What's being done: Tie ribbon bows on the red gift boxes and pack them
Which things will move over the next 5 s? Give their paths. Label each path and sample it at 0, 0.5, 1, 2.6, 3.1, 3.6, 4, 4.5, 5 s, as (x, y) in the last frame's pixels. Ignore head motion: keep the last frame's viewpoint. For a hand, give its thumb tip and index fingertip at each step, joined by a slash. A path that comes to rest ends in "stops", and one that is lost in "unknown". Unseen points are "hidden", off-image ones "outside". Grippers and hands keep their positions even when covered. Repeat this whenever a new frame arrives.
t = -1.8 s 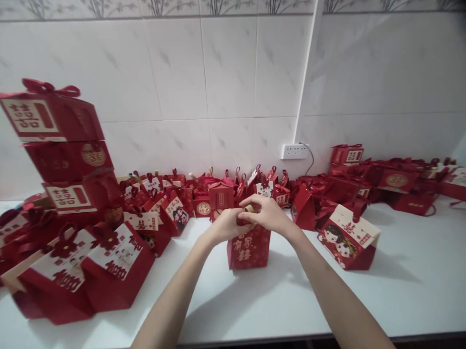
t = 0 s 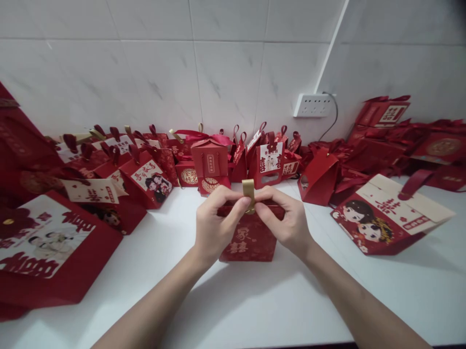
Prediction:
red floral gift box with gold strap: (248, 233) (247, 232) (246, 232) (272, 193) (263, 199) (278, 216) (244, 194) (246, 191) (249, 230)
left hand: (245, 198)/(246, 203) (244, 198)/(245, 199) (242, 202)/(244, 201) (260, 218)/(251, 177) (260, 214)/(243, 178) (261, 240)/(257, 210) (218, 181)/(231, 188) (204, 177)/(227, 181) (234, 186)/(234, 192)
right hand: (256, 202)/(252, 206) (253, 206)/(247, 203) (254, 206)/(245, 204) (265, 182)/(247, 185) unknown

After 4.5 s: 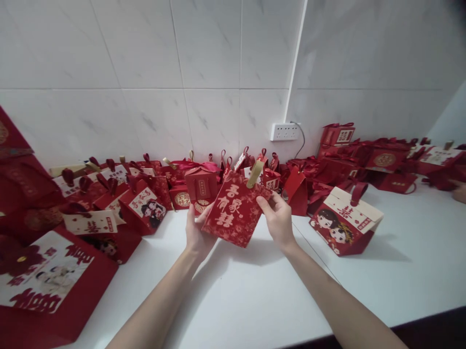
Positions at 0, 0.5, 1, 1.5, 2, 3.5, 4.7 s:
red floral gift box with gold strap: (234, 210) (238, 244) (258, 304) (278, 289) (225, 252) (236, 211) outside
left hand: (199, 202)/(218, 203) (224, 208)/(224, 213) (219, 231)/(224, 226) (231, 213)/(219, 222) (211, 196)/(222, 202) unknown
right hand: (257, 196)/(257, 195) (241, 212)/(240, 219) (231, 232)/(227, 243) (215, 242)/(213, 285) (243, 210)/(234, 215) (262, 198)/(260, 205) (357, 295)/(352, 310)

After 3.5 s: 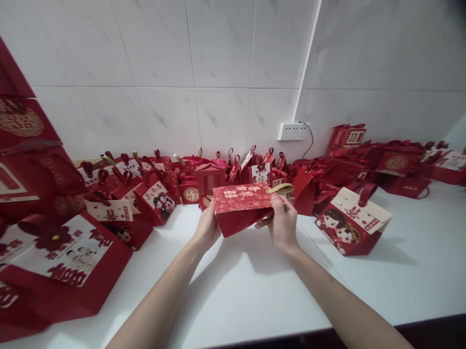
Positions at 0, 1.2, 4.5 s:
red floral gift box with gold strap: (244, 207) outside hidden
right hand: (270, 195)/(268, 201) (362, 282)/(356, 298) unknown

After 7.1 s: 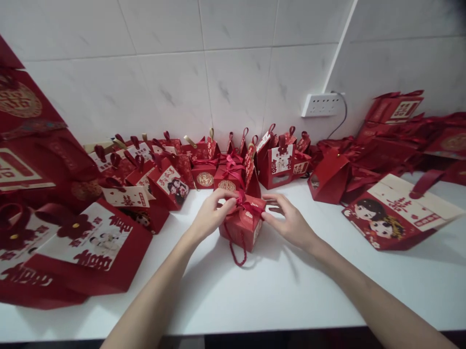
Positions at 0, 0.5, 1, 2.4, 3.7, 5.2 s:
red gift box with ribbon bow and rope handle: (242, 222) (249, 229) (252, 234) (265, 272) (261, 266) (259, 260)
left hand: (234, 198)/(237, 200) (238, 202)/(237, 202) (247, 211)/(248, 209) (262, 243)/(286, 241) (259, 227)/(257, 235) (256, 227)/(236, 233)
right hand: (263, 212)/(262, 199) (268, 214)/(277, 227) (264, 235)/(263, 214) (275, 216)/(287, 228) (301, 302)/(261, 213) (267, 237)/(268, 236)

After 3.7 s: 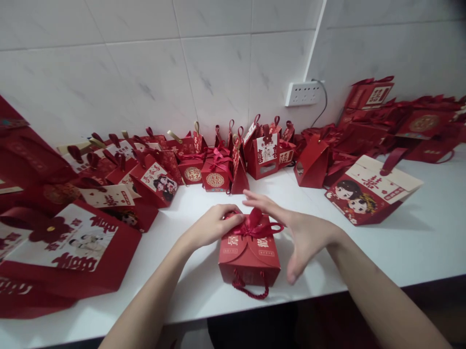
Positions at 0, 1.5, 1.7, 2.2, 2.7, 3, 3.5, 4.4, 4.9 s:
red gift box with ribbon bow and rope handle: (249, 251) (247, 246) (249, 246) (254, 244) (257, 247) (257, 248) (258, 248) (382, 348) hidden
left hand: (245, 215)/(244, 223) (242, 215)/(223, 223) (242, 212)/(222, 222) (241, 226)/(223, 232) (238, 223)/(229, 249) (236, 226)/(229, 252) (234, 229)/(229, 237) unknown
right hand: (283, 278)/(245, 201) (252, 223)/(253, 222) (253, 214)/(255, 222) (277, 208)/(293, 233) (278, 221)/(278, 237) (277, 223)/(272, 233) (279, 282)/(278, 204) outside/(426, 293) unknown

